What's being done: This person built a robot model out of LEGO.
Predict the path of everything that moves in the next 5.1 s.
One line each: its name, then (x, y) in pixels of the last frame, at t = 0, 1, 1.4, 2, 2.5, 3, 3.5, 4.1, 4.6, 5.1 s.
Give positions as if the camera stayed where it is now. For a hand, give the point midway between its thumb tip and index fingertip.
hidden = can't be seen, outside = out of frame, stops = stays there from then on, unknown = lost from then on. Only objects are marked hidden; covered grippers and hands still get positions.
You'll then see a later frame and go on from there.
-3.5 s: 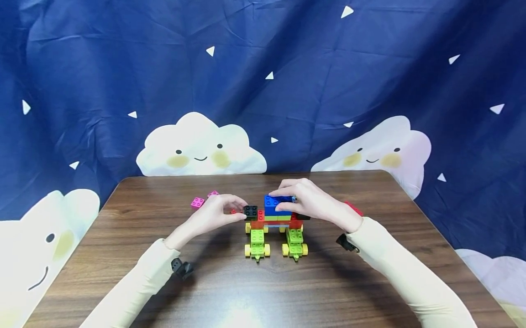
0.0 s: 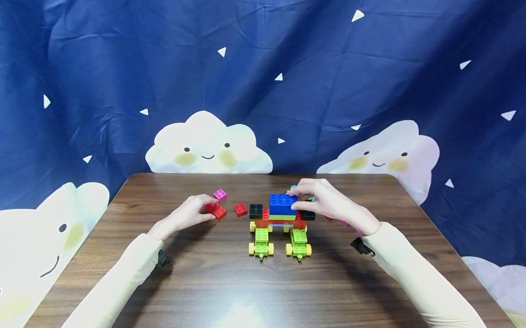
red 2x4 brick: (215, 210) (216, 214) (215, 207) (246, 190) (268, 195) stops
left hand: (223, 209) (224, 214) (224, 209) (256, 192) (280, 197) (285, 197) stops
right hand: (295, 203) (295, 202) (296, 202) (296, 202) (296, 203) (295, 203) (295, 202) (296, 202) (298, 203) (319, 194)

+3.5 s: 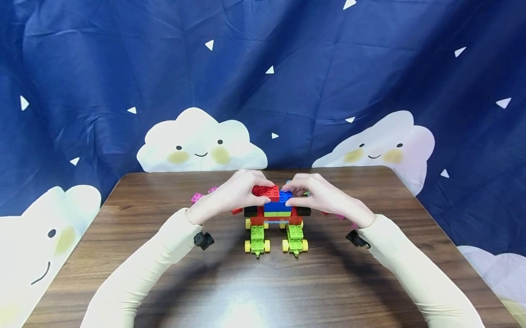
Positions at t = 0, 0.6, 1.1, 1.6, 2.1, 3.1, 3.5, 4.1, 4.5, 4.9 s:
red 2x4 brick: hidden hidden hidden (354, 210) (354, 210) (353, 203) (339, 189) (306, 189) (299, 193) (294, 193)
right hand: (290, 199) (290, 199) (292, 200) (314, 190) (350, 195) (358, 200) (344, 189) (311, 189) (302, 193) (297, 195)

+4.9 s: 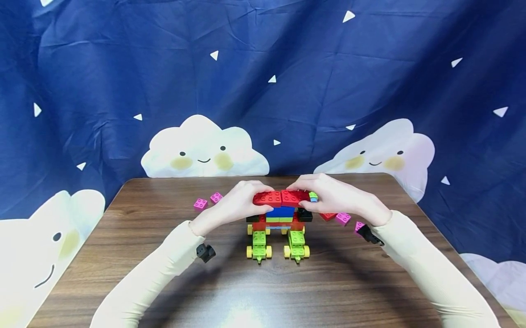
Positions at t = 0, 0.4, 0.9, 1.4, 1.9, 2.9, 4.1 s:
right hand: (298, 200) (293, 200) (294, 201) (292, 201) (290, 201) (291, 201) (333, 204)

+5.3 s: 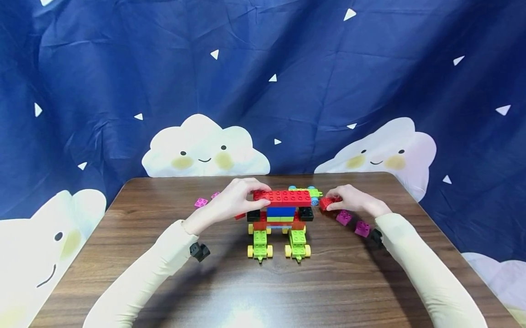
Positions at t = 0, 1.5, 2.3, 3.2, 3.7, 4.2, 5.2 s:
red 2x4 brick: (330, 202) (295, 189) (282, 192) stops
left hand: (277, 197) (276, 198) (274, 197) (262, 198) stops
right hand: (332, 205) (297, 191) (286, 196) (286, 194) (286, 194) stops

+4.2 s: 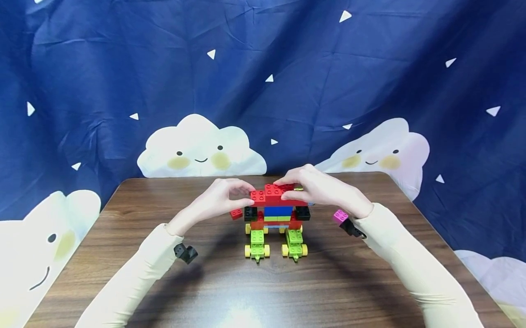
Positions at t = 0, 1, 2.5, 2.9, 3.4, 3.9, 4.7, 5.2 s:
left hand: (260, 198) (260, 199) (260, 198) (259, 198) (257, 197) (219, 184) (204, 204) (203, 204)

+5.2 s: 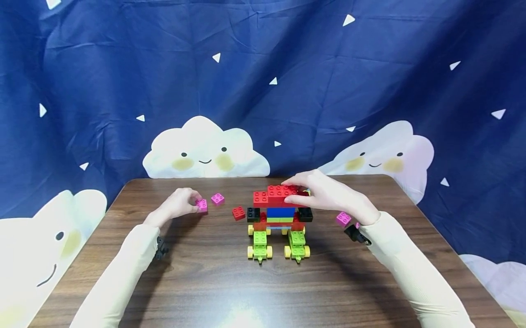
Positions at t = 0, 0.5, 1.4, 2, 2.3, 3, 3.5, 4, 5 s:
pink 2x2 brick: (201, 206) (217, 196) (249, 193) stops
left hand: (207, 205) (224, 197) (257, 194) (261, 195) (261, 195) (264, 193) (262, 194) (262, 194) (250, 191)
right hand: (289, 196) (287, 195) (285, 195) (285, 196) (285, 196) (285, 196) (284, 197) (283, 197) (270, 194)

